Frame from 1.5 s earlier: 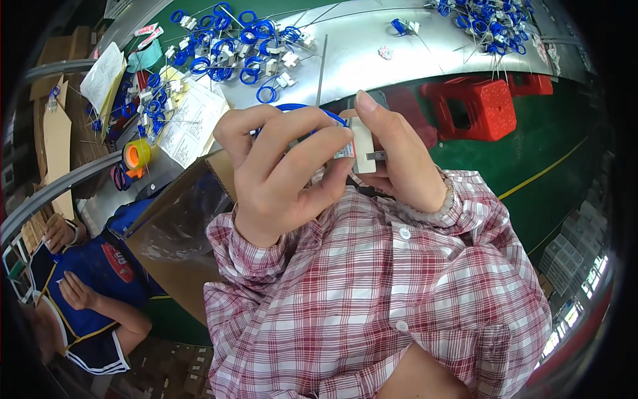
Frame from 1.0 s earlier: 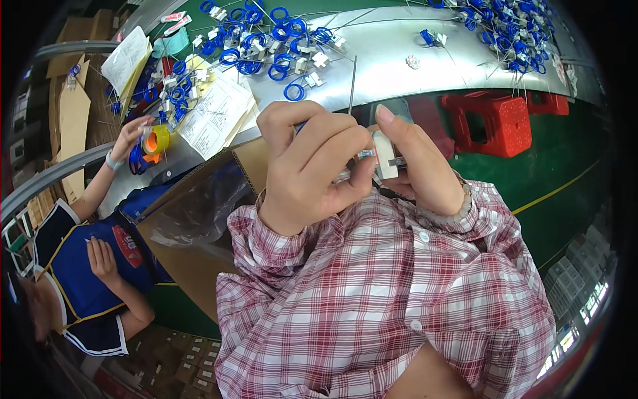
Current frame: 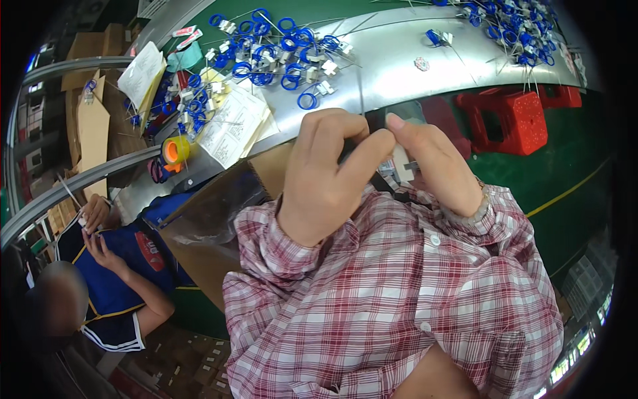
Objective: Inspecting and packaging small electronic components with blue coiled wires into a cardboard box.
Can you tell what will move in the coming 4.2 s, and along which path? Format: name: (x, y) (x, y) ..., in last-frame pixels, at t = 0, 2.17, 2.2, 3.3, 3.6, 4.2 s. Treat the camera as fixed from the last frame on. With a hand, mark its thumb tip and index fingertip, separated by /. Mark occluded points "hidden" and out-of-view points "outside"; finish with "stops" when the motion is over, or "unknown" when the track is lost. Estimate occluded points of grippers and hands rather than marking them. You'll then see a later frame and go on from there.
white thermostat with blue coil: (397, 162) (553, 152) (552, 153) (254, 108) stops
left hand: (374, 159)/(384, 138) (418, 62)/(415, 62) (418, 66)/(415, 64) (284, 214)/(272, 210) (296, 208)/(288, 199) (201, 313)/(216, 292)
right hand: (392, 122)/(386, 157) (562, 157)/(543, 147) (562, 162)/(544, 152) (266, 107)/(265, 93) (283, 93)/(272, 83) (292, 159)/(279, 163)

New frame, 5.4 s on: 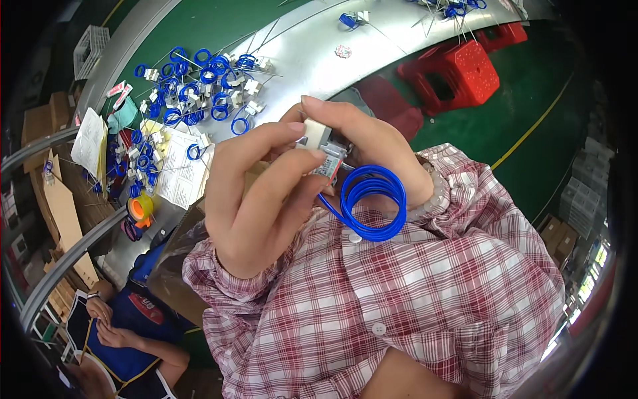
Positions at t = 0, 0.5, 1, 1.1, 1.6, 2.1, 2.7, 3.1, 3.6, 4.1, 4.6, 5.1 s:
white thermostat with blue coil: (341, 168) (340, 172) (356, 174) (354, 181) (359, 180) (388, 152) (417, 86) (454, 58) (441, 60) (359, 74) (230, 123) (218, 92)
left hand: (314, 175)/(309, 151) (324, 181)/(310, 160) (345, 194)/(339, 186) (349, 202)/(322, 190) (346, 195)/(338, 175) (348, 148)/(351, 138) (400, 71)/(404, 62) (340, 48)/(337, 46) (346, 60)/(340, 51) (313, 93)/(298, 87) (254, 251)/(247, 249) (309, 196)/(309, 192)
right hand: (312, 143)/(277, 124) (327, 89)/(288, 132) (349, 84)/(302, 130) (336, 92)/(293, 141) (344, 86)/(297, 137) (406, 45)/(371, 64) (413, 40)/(400, 50) (456, 28)/(445, 32) (440, 23)/(426, 30) (363, 23)/(340, 48) (211, 129)/(216, 111) (202, 87)/(205, 92)

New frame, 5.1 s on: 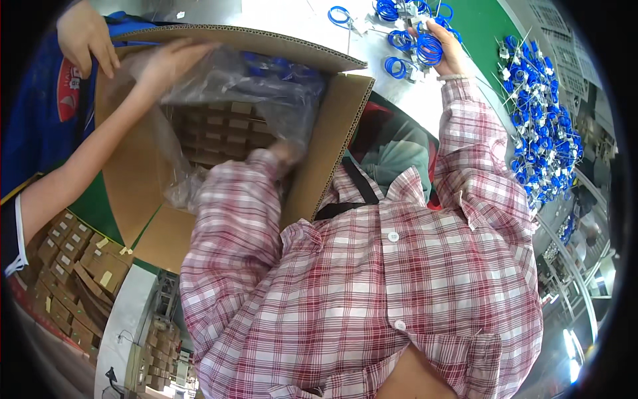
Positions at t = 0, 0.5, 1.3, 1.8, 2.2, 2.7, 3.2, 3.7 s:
white thermostat with blue coil: (425, 38) (393, 35) (375, 43) stops
left hand: (308, 146)/(309, 142) (301, 120)/(300, 110) (290, 125)/(286, 116) (287, 121)/(283, 111) (274, 121)/(269, 112) (263, 117)/(259, 109) (253, 111)/(249, 105) (262, 192)/(262, 184)
right hand: (428, 21)/(417, 21) (402, 24)/(398, 12) (394, 51)/(405, 35) (433, 117)/(442, 99) (460, 120)/(463, 106) (460, 134)/(459, 120) (464, 148)/(463, 135) (459, 166)/(442, 140)

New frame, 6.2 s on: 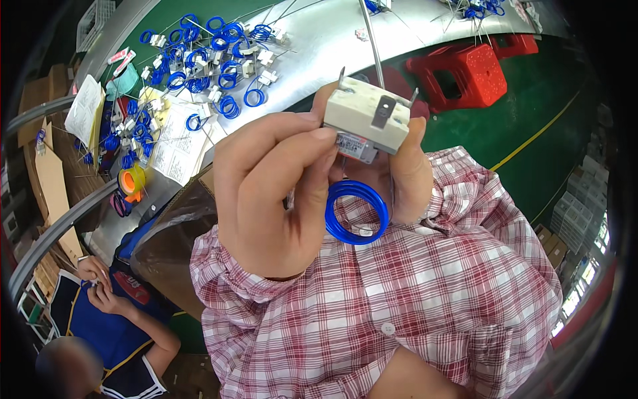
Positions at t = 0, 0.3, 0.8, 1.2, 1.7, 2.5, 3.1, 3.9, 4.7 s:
white thermostat with blue coil: (363, 152) (365, 143) (371, 115) (404, 77) (434, 74) (430, 80) (399, 99) (300, 100) (232, 98)
left hand: (315, 154)/(309, 126) (330, 134)/(331, 117) (364, 84)/(365, 63) (406, 41)/(413, 27) (360, 36)/(356, 33) (366, 40)/(357, 31) (315, 44)/(316, 39) (253, 271)/(246, 266) (259, 213)/(258, 207)

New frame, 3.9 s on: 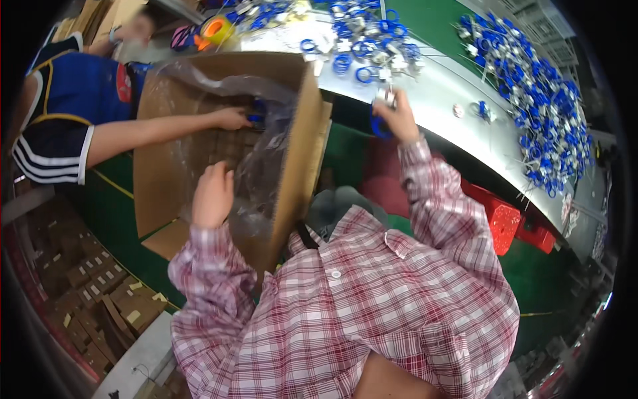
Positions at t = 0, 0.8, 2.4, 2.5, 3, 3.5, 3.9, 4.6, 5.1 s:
white thermostat with blue coil: (384, 110) (343, 57) stops
white thermostat with blue coil: hidden hidden (307, 111) (307, 111) (307, 111) (273, 115) (228, 117) outside hidden
pair of white thermostats with blue coils: hidden hidden hidden hidden (291, 125) (252, 134) (213, 155) (191, 73) outside
left hand: (229, 172)/(227, 164) (293, 133)/(294, 131) (300, 138)/(302, 126) (301, 141)/(303, 128) (306, 132)/(307, 122) (263, 148)/(256, 134) (222, 171)/(213, 153) (196, 83)/(167, 64) outside
right hand: (377, 103)/(387, 89) (268, 17)/outside (326, 76)/(319, 68) (323, 77)/(318, 68) (328, 81)/(319, 68) (325, 79)/(314, 66) (225, 114)/(235, 105) outside (411, 10)/(343, 18)

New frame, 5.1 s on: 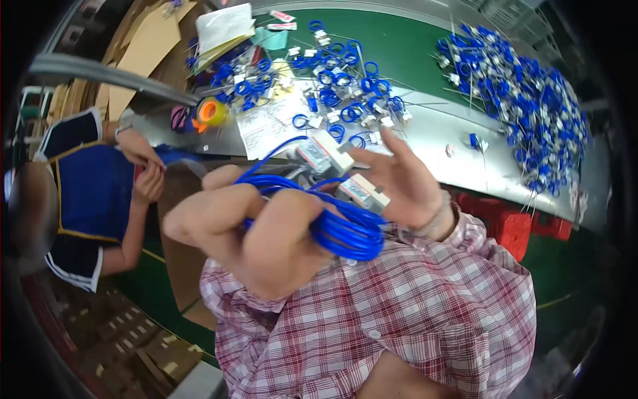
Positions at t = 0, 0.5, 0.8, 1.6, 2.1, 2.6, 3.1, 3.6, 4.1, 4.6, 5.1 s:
pair of white thermostats with blue coils: (334, 198) (357, 198) (363, 212) (379, 221) (388, 263) (456, 281) (504, 282) (503, 278) (492, 261) (475, 258) (480, 258)
left hand: (354, 188)/(314, 184) (313, 265)/(334, 230) (333, 188)/(344, 167) (354, 196)/(363, 183) (379, 233)/(388, 224) (459, 255)/(475, 252) (517, 268)/(528, 269) (512, 257)/(524, 265) (493, 247)/(510, 251) (465, 152)/(465, 145) (435, 149)/(438, 141)
right hand: (387, 126)/(327, 153) (384, 146)/(346, 154) (369, 177)/(336, 172) (385, 191)/(351, 180) (402, 237)/(380, 226) (470, 264)/(459, 241) (513, 270)/(508, 257) (519, 271)/(512, 258) (507, 252)/(499, 240) (493, 261)/(485, 252) (499, 260)/(490, 250)

